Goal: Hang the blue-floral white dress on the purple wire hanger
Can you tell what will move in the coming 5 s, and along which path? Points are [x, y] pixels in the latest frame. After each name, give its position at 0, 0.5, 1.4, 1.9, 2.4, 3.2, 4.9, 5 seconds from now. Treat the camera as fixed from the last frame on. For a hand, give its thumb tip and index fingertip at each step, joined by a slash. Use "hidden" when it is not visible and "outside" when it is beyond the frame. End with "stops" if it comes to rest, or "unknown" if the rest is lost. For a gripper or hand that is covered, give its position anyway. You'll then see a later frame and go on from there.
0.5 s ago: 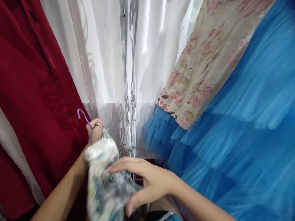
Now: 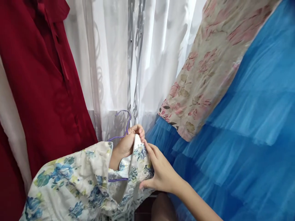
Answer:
blue-floral white dress: [94, 183] [135, 163] [132, 170] [131, 167] [128, 160] [141, 162] [140, 164] [143, 165]
purple wire hanger: [124, 147] [138, 121] [137, 130] stops
right hand: [142, 179]/[145, 142] [158, 141]/[159, 120] [159, 150]/[158, 129] [143, 178]/[143, 176] [140, 178]/[140, 182] [137, 189]/[139, 198] [148, 160]/[147, 164] [158, 163]/[157, 168]

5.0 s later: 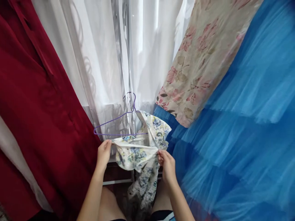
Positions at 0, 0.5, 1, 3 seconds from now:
blue-floral white dress: [143, 155] [144, 188] [151, 185] [134, 160]
left hand: [112, 140]/[113, 142] [146, 155]/[149, 154] [123, 188]/[123, 186] [117, 115]/[113, 123]
right hand: [157, 152]/[157, 156] [143, 174]/[140, 167] [154, 148]/[149, 148] [164, 125]/[158, 127]

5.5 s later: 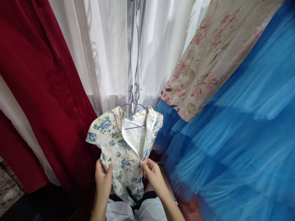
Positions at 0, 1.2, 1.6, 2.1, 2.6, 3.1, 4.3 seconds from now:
blue-floral white dress: [127, 152] [130, 144] [133, 142] [131, 140] [141, 148] [148, 176] [135, 133]
purple wire hanger: [134, 113] [134, 113] [134, 113] [134, 113] [134, 113] [134, 113] [131, 108]
left hand: [113, 163]/[104, 157] [138, 170]/[138, 173] [127, 126]/[128, 123] [118, 106]/[119, 108] [115, 135]/[114, 141] [154, 157]/[156, 154] [113, 102]/[114, 100]
right hand: [140, 161]/[142, 169] [135, 114]/[136, 116] [138, 117]/[139, 119] [137, 124]/[140, 128] [150, 149]/[151, 154] [149, 158]/[147, 161] [147, 112]/[144, 113]

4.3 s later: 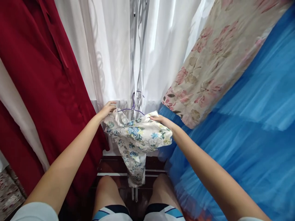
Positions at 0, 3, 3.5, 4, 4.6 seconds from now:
blue-floral white dress: [136, 140] [135, 153] [135, 153] [146, 145] [143, 150]
purple wire hanger: [133, 114] [145, 121] stops
left hand: [115, 108]/[116, 106] [122, 168]/[118, 161] [119, 169]/[110, 162] [144, 176]/[143, 181] [141, 123]/[142, 121]
right hand: [149, 119]/[146, 119] [147, 168]/[148, 169] [141, 172]/[143, 182] [147, 148]/[147, 154] [145, 119]/[146, 124]

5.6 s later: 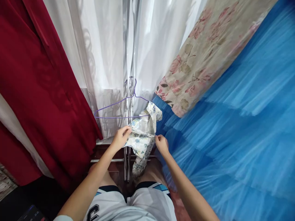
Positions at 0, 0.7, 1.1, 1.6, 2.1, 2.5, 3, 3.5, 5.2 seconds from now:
blue-floral white dress: [144, 136] [146, 163] [146, 169] [135, 160] [127, 138] [129, 136] [139, 144] [131, 140] [118, 145]
purple wire hanger: [131, 106] [131, 106] [131, 106] [131, 106] [133, 104] [136, 104] [135, 105] [135, 101] [124, 105]
left hand: [131, 132]/[132, 134] [133, 160]/[132, 162] [133, 160]/[134, 152] [108, 150]/[107, 154] [105, 115]/[103, 117] [119, 104]/[120, 102] [116, 105]/[117, 106] [98, 106]/[98, 107] unknown
right hand: [155, 137]/[155, 141] [146, 136]/[144, 139] [141, 148]/[138, 149] [155, 134]/[157, 136] [149, 116]/[158, 102] [155, 121]/[153, 112] unknown

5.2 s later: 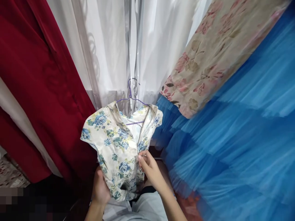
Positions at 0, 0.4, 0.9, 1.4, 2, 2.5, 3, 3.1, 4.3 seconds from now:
blue-floral white dress: [123, 147] [124, 145] [129, 139] [127, 141] [128, 126] [141, 159] [161, 171] [164, 169] [135, 138]
right hand: [140, 157]/[139, 159] [137, 153]/[141, 162] [131, 122]/[132, 128] [130, 114]/[132, 120] [129, 132]/[133, 136] [139, 166]/[139, 155] [169, 150]/[171, 150] [173, 145]/[174, 148] [149, 107]/[147, 112]

